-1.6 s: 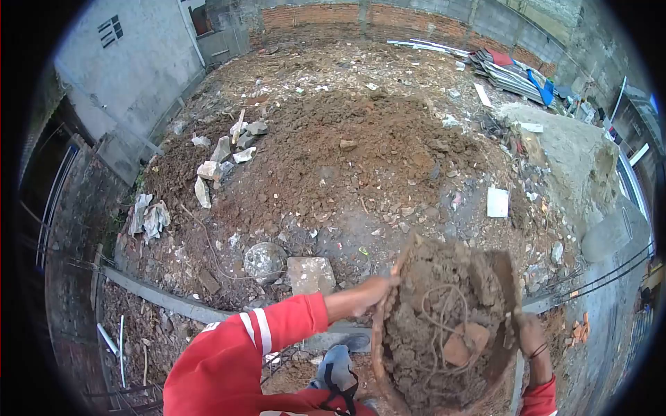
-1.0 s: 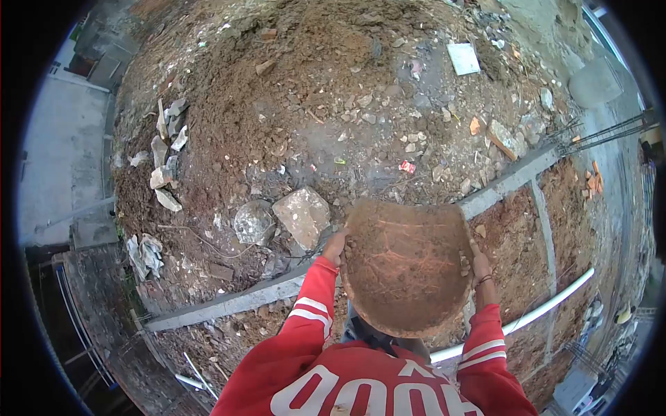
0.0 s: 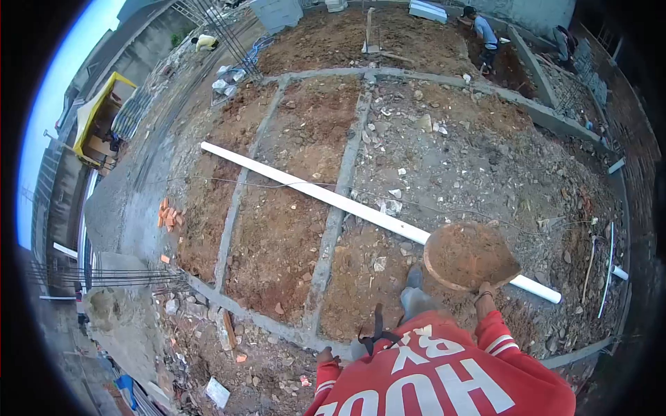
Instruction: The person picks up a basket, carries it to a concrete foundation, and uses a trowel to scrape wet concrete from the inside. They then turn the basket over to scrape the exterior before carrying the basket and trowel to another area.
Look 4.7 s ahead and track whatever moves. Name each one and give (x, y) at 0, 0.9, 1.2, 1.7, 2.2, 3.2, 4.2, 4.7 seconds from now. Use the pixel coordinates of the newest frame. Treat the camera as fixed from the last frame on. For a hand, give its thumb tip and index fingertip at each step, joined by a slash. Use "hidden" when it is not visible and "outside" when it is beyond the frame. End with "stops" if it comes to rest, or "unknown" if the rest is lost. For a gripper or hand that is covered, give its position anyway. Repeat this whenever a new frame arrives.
orange plastic scoop basket: (468, 256) (476, 193) (470, 169) (473, 118) (485, 51) (428, 37) (419, 57) (420, 57)
metal trowel with pale handle: (467, 79) (467, 79) (467, 79) (467, 79) (467, 79) (467, 79) (465, 71) (438, 56)
left hand: (331, 347)/(328, 346) (352, 169)/(350, 174) (393, 45)/(393, 46) (389, 99)/(388, 100) (422, 45)/(421, 49) (421, 36)/(418, 34) (404, 50)/(401, 49) (405, 53)/(402, 52)
right hand: (483, 280)/(480, 280) (484, 213)/(481, 210) (476, 181)/(475, 178) (490, 127)/(488, 125) (492, 56)/(491, 57) (474, 63)/(477, 66) (463, 72)/(465, 72) (443, 60)/(444, 58)

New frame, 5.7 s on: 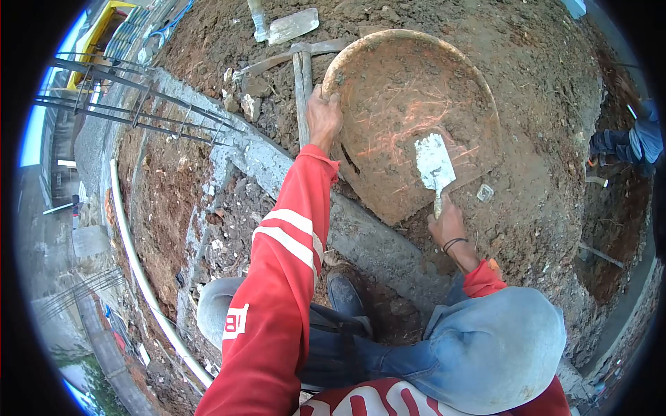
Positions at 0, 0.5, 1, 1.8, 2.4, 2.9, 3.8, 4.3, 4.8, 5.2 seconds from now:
orange plastic scoop basket: (409, 123) (413, 124) (409, 123) (408, 122) (417, 123) (403, 123) (413, 122) (416, 120) (421, 120) (430, 119)
metal trowel with pale handle: (437, 174) (401, 192) (473, 142) (504, 148) (413, 192) (485, 74) (479, 79) (486, 134) (460, 109) (404, 130)
left hand: (336, 93)/(331, 85) (340, 90)/(334, 83) (338, 93)/(333, 85) (337, 94)/(332, 95) (346, 94)/(335, 96) (338, 96)/(326, 97) (338, 101)/(328, 95) (352, 78)/(342, 70) (355, 69)/(342, 60) (353, 81)/(335, 72)
right hand: (433, 212)/(443, 195) (411, 231)/(413, 219) (473, 182)/(480, 165) (514, 189)/(516, 174) (412, 233)/(421, 216) (475, 129)/(479, 107) (485, 108)/(492, 94) (483, 167)/(492, 155) (464, 140)/(469, 130) (419, 160)/(420, 147)

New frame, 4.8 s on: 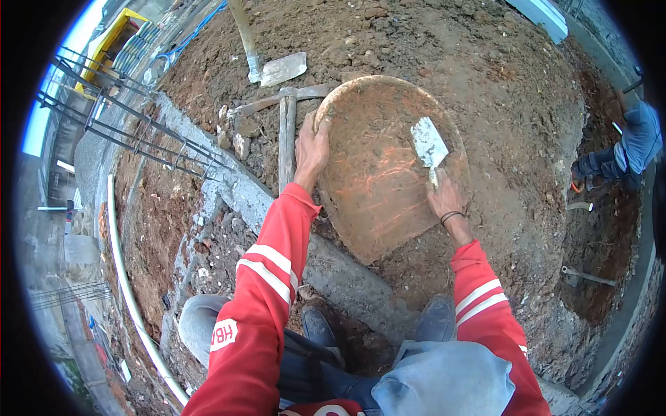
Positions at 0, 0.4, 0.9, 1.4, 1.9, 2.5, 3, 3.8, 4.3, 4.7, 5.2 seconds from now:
metal trowel with pale handle: (430, 151) (373, 174) (360, 204) (353, 190) (397, 255) (361, 214) (409, 85) (448, 110) (457, 168) (421, 146) (443, 195)
left hand: (326, 119)/(318, 109) (325, 130)/(311, 120) (308, 163)/(307, 171) (311, 181)/(313, 178) (311, 177)/(317, 178) (297, 175)/(316, 170) (315, 172)/(327, 181) (312, 171)/(324, 174) (316, 161)/(324, 171) (334, 164)/(324, 159) (335, 168)/(326, 162)
right hand: (432, 181)/(438, 171) (384, 202)/(387, 190) (366, 232)/(371, 220) (358, 214)/(365, 205) (403, 283)/(407, 266) (369, 237)/(368, 235) (417, 123)/(422, 108) (450, 134)/(457, 127) (450, 207)/(461, 192) (432, 176)/(434, 161) (435, 218)/(436, 215)

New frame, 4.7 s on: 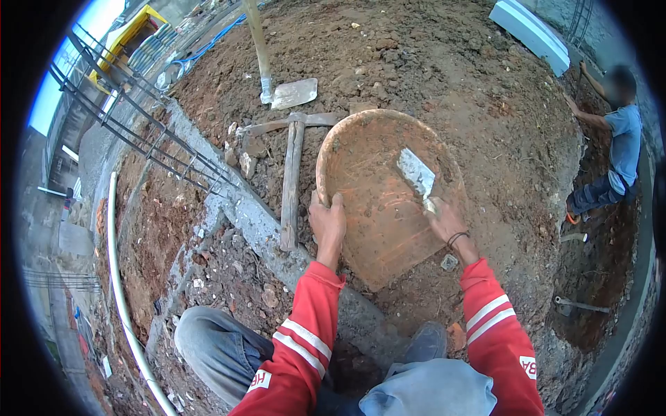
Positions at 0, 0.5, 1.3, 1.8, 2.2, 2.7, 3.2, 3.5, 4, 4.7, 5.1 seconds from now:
orange plastic scoop basket: (387, 196) (389, 194) (391, 193) (384, 197) (391, 193) (386, 193) (390, 195) (384, 193) (406, 168) (390, 174) (375, 179)
metal trowel with pale handle: (420, 180) (439, 228) (374, 214) (429, 147) (410, 164) (416, 120) (467, 176) (477, 216) (454, 151) (436, 189) (422, 213)
left hand: (337, 193)/(328, 187) (338, 196)/(330, 191) (316, 195)/(324, 199) (314, 196)/(326, 207) (321, 188)/(332, 200) (319, 189)/(331, 199) (319, 187)/(330, 197) (320, 165)/(323, 168) (392, 112)/(381, 107) (364, 129)/(358, 116) (340, 142)/(334, 128)
right hand: (429, 209)/(432, 194) (429, 249)/(430, 246) (372, 246)/(376, 241) (427, 182)/(421, 173) (409, 208)/(416, 196) (428, 163)/(433, 148) (459, 208)/(469, 197) (471, 252)/(479, 238) (470, 195)/(473, 177) (463, 216)/(461, 204) (437, 239)/(438, 228)

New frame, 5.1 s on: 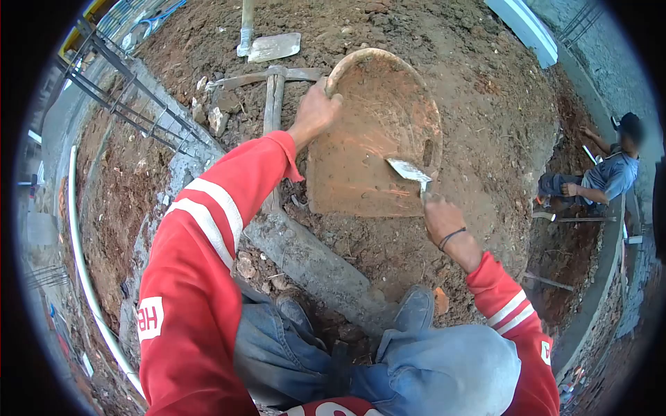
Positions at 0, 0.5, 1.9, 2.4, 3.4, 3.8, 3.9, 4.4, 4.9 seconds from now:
orange plastic scoop basket: (373, 137) (377, 142) (385, 148) (388, 147) (377, 141) (378, 139) (376, 141) (389, 137) (379, 137)
metal trowel with pale handle: (415, 176) (423, 200) (408, 102) (411, 95) (428, 135) (386, 155) (426, 114) (380, 142) (440, 102)
left hand: (340, 95)/(331, 80) (340, 101)/(328, 87) (339, 105)/(332, 96) (348, 104)/(340, 103) (330, 94)/(326, 99) (328, 95)/(326, 95) (331, 98)/(328, 98) (335, 96)/(330, 95) (325, 102)/(323, 103)
right hand: (430, 203)/(431, 192) (408, 236)/(423, 223) (386, 120)/(389, 121) (400, 125)/(407, 120) (411, 177)/(420, 163) (390, 194)/(391, 183) (411, 154)/(416, 143) (385, 174)/(393, 159) (444, 128)/(450, 123)

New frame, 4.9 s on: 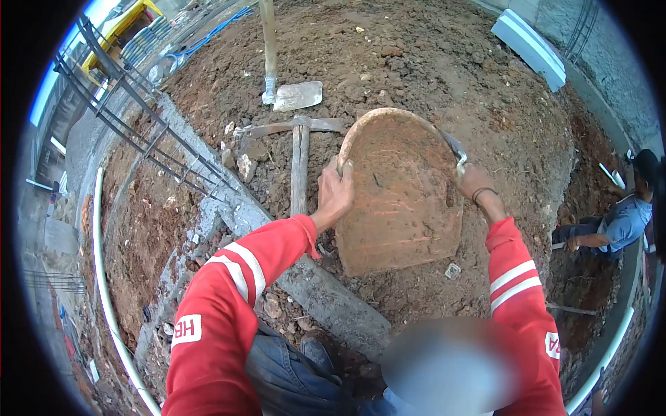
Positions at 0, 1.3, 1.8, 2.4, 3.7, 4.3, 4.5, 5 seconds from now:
orange plastic scoop basket: (399, 192) (407, 192) (400, 194) (397, 193) (403, 195) (424, 138) (451, 150) (417, 192)
metal trowel with pale handle: (456, 150) (405, 154) (409, 178) (465, 231) (390, 279) (508, 257) (551, 264) (493, 259)
left hand: (348, 161)/(346, 161) (364, 165)/(360, 164) (354, 163)/(351, 161) (344, 160)/(344, 158) (351, 158)/(356, 170) (385, 118)/(387, 102) (377, 165)/(422, 142) (349, 201)/(340, 172)
right hand: (460, 175)/(466, 169) (391, 185)/(399, 181) (425, 209)/(426, 200) (455, 268)/(462, 253) (384, 311)/(390, 299) (503, 287)/(499, 276) (539, 286)/(538, 275) (484, 281)/(484, 275)

